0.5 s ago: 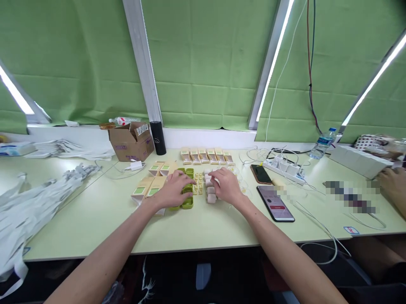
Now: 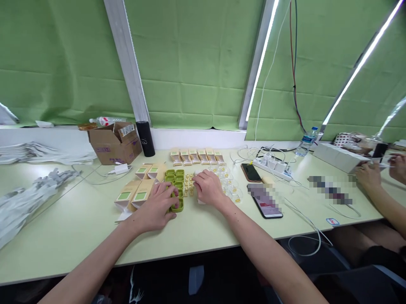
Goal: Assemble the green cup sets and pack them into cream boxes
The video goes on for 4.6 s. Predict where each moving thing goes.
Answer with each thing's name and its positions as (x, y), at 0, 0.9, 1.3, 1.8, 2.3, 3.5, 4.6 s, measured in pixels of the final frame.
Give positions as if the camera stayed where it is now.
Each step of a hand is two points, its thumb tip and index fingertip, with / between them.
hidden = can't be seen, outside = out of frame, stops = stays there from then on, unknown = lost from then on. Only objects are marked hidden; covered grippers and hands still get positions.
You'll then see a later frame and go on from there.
green square cup base: (178, 205) (189, 168) (190, 171) (188, 176) (189, 181) (176, 168) (183, 172)
left hand: (175, 213)/(175, 212) (186, 169)/(185, 168) (182, 173)/(182, 166) (180, 183)/(195, 175) (182, 185)/(194, 174) (173, 171)/(179, 166) (180, 174)/(184, 167)
right hand: (196, 183)/(193, 184) (193, 178)/(194, 163) (190, 177)/(190, 165) (190, 183)/(189, 173) (189, 181)/(188, 175) (192, 195)/(191, 194) (198, 172)/(199, 168)

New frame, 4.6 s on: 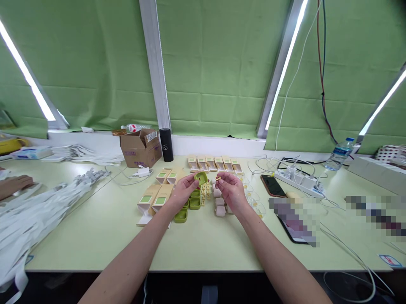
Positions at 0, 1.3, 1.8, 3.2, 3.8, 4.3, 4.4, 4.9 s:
green square cup base: (202, 178) (207, 186) (207, 186) (207, 183) stops
small yellow clip: (218, 178) (209, 185) (208, 186) hidden hidden hidden hidden hidden
left hand: (200, 180)/(203, 174) (205, 191)/(211, 181) (206, 193)/(211, 183) (202, 183)/(202, 182) (202, 183)/(202, 185) (202, 183)/(202, 185) stops
right hand: (219, 180)/(219, 176) (212, 186)/(208, 188) (211, 187)/(209, 189) (210, 188)/(210, 177) stops

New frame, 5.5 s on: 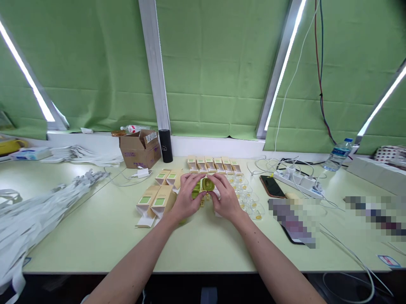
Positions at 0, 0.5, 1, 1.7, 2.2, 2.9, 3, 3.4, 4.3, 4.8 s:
green square cup base: (207, 184) (207, 184) (207, 185) (208, 186) (209, 185) (208, 185) (208, 186) (207, 187) (201, 179) (196, 175)
left hand: (205, 190)/(206, 177) (204, 189)/(205, 178) (204, 190)/(206, 179) (205, 191)/(208, 179) (205, 191)/(208, 179) (206, 189)/(206, 182) (206, 188)/(206, 188) (202, 184)/(200, 199) (202, 186)/(200, 173) (198, 181)/(196, 171)
right hand: (213, 190)/(207, 176) (212, 190)/(206, 184) (212, 190)/(205, 186) (214, 191)/(208, 189) (214, 192)/(207, 187) (215, 192)/(210, 178) (215, 192)/(210, 179) (210, 194)/(207, 179) (217, 187)/(214, 183) (216, 218)/(219, 206)

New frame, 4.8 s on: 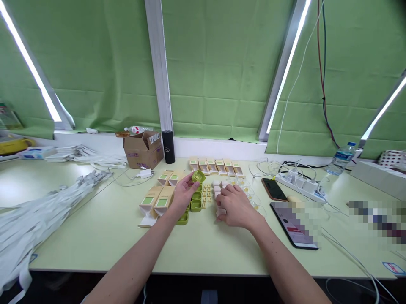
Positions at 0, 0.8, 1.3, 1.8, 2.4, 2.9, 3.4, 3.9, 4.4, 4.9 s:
green square cup base: (199, 177) (200, 178) (201, 178) (203, 180) (206, 183) stops
pale pink rounded insert: (221, 213) (223, 182) (220, 176) (218, 180) (213, 184) stops
left hand: (200, 182)/(198, 173) (201, 183)/(199, 174) (202, 182)/(199, 172) (202, 182)/(202, 174) (206, 185)/(204, 178) (207, 188)/(205, 181) (208, 188)/(204, 183) (208, 188)/(204, 184) (209, 193)/(208, 178) (209, 193)/(207, 176)
right hand: (218, 220)/(221, 208) (226, 183)/(223, 179) (221, 176)/(221, 172) (217, 181)/(219, 173) (212, 184)/(210, 180) (212, 184)/(209, 180) (213, 182)/(209, 181) (211, 184)/(208, 180) (210, 186)/(208, 183) (209, 186)/(210, 187)

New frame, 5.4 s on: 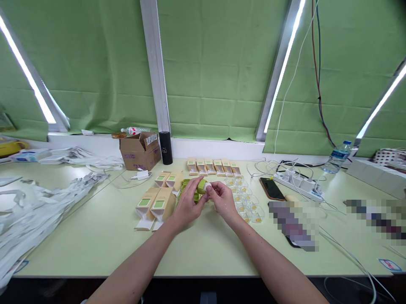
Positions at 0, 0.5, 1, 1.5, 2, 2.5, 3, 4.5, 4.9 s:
pale pink rounded insert: (207, 187) (204, 189) (204, 190) (204, 190) (205, 190) (205, 190) (203, 190) (205, 185) (203, 179)
left hand: (206, 193)/(204, 177) (205, 190)/(206, 179) (206, 189)/(207, 181) (206, 189)/(208, 181) (206, 189)/(208, 181) (206, 188)/(207, 182) (209, 192)/(208, 181) (199, 182)/(207, 185) (200, 190)/(204, 177)
right hand: (207, 186)/(207, 188) (207, 194)/(202, 183) (207, 194)/(200, 183) (206, 195)/(201, 183) (207, 194)/(200, 184) (208, 194)/(201, 183) (208, 195)/(201, 181) (206, 191)/(212, 178) (212, 181)/(214, 182)

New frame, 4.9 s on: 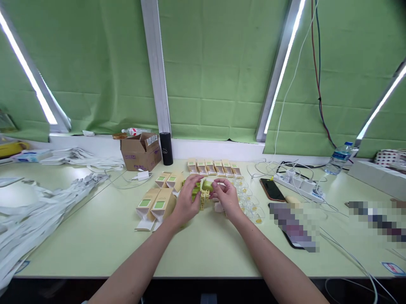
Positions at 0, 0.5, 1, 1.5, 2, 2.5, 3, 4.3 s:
green square cup base: (206, 186) (206, 189) (197, 179) (195, 178) (193, 177) (191, 176) (192, 176) (196, 178)
pale pink rounded insert: (204, 180) (202, 181) (201, 182) (199, 181) (197, 180) (195, 178) (195, 179) (199, 182)
clear cup with yellow dot: hidden hidden (243, 219) (245, 213) (221, 184) (216, 183) (212, 187) (207, 191)
left hand: (201, 191)/(204, 178) (203, 193)/(207, 182) (196, 180)/(199, 185) (193, 178)/(197, 183) (189, 178)/(194, 181) (188, 177)/(192, 180) (188, 176)/(193, 180) (192, 179)/(196, 184)
right hand: (213, 182)/(214, 183) (215, 181)/(215, 185) (226, 180)/(224, 183) (250, 217)/(246, 220) (226, 182)/(227, 185) (221, 178)/(218, 179) (209, 192)/(213, 179) (205, 192)/(208, 186)

